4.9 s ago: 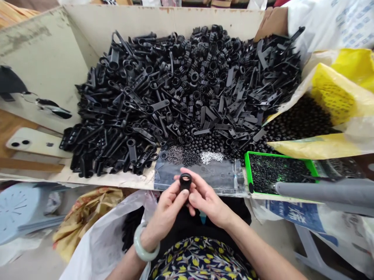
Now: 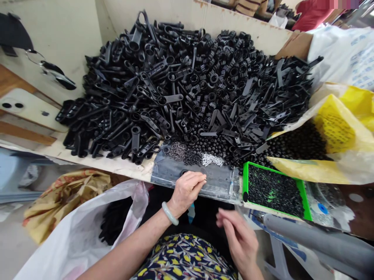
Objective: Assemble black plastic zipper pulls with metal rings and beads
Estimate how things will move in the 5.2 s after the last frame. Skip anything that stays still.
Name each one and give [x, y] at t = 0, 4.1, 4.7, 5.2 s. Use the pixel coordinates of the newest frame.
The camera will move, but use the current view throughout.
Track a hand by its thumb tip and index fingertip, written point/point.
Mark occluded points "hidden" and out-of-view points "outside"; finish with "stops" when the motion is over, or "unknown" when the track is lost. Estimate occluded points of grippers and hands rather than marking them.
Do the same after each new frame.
left hand: [205, 181]/[208, 179] [154, 154]/[156, 152] [177, 161]/[177, 163] [181, 164]/[182, 166]
right hand: [221, 223]/[218, 213] [235, 207]/[238, 200] [184, 163]/[184, 164] [192, 164]/[189, 165]

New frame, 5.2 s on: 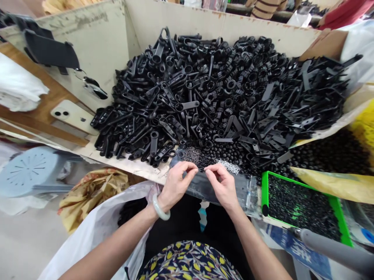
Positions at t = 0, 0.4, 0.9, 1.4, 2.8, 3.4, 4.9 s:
black plastic pull with ring end: hidden hidden hidden hidden [169, 140] [205, 194] [206, 190]
tiny black pin with spring: [203, 170] [206, 179] [206, 184] [205, 183] [214, 186] [219, 196] hidden
left hand: [197, 170]/[198, 172] [208, 180]/[204, 176] [208, 185]/[206, 177] [206, 182]/[202, 172] [179, 139]/[174, 133] [216, 195]/[210, 177] [213, 199]/[210, 181]
right hand: [207, 171]/[204, 172] [210, 180]/[207, 182] [208, 184]/[205, 187] [208, 187]/[204, 183] [217, 188]/[214, 186] [222, 197]/[219, 196] [212, 196]/[209, 193]

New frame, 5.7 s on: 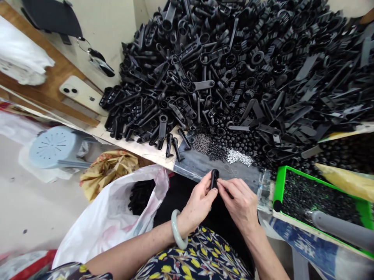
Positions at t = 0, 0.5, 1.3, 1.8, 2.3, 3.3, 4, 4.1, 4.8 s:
black plastic pull with ring end: [214, 180] [213, 178] [211, 180] [211, 181] [211, 180] [207, 166] [224, 174] [229, 178] [225, 182]
left hand: [219, 189]/[218, 170] [214, 191]/[212, 169] [216, 199]/[217, 170] [217, 180]/[216, 172] [219, 176]/[219, 171] [213, 165]/[210, 158] [221, 167]/[231, 170] [227, 171]/[235, 175] [233, 184]/[228, 181]
right hand: [221, 185]/[218, 182] [220, 180]/[218, 186] [221, 195]/[211, 184] [219, 191]/[214, 179] [221, 177]/[218, 178] [238, 128]/[234, 127] [236, 202]/[230, 193] [238, 204]/[230, 194] [230, 205]/[223, 195]

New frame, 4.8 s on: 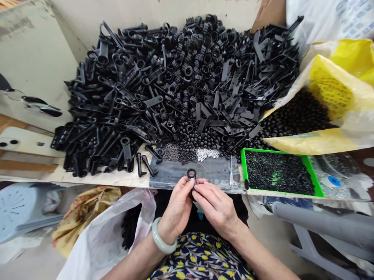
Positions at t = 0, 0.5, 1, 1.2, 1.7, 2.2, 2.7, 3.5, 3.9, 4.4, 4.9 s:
black plastic pull with ring end: [192, 180] [190, 181] [188, 179] [192, 179] [193, 179] [192, 175] [196, 179] [196, 179] [195, 183] [197, 184] [196, 188]
left hand: [198, 180]/[196, 178] [196, 180]/[196, 181] [192, 175]/[191, 173] [196, 180]/[193, 173] [198, 182]/[202, 173] [195, 180]/[199, 173] [194, 189]/[197, 172] [191, 194]/[194, 174] [196, 194]/[202, 183] [197, 197]/[204, 185] [195, 200]/[200, 187]
right hand: [200, 199]/[191, 193] [201, 199]/[191, 192] [205, 193]/[204, 184] [193, 192]/[192, 182] [197, 190]/[189, 190] [199, 185]/[199, 173] [197, 181]/[191, 174] [193, 186]/[188, 176] [190, 191]/[187, 180] [189, 192]/[182, 181] [187, 194]/[182, 179]

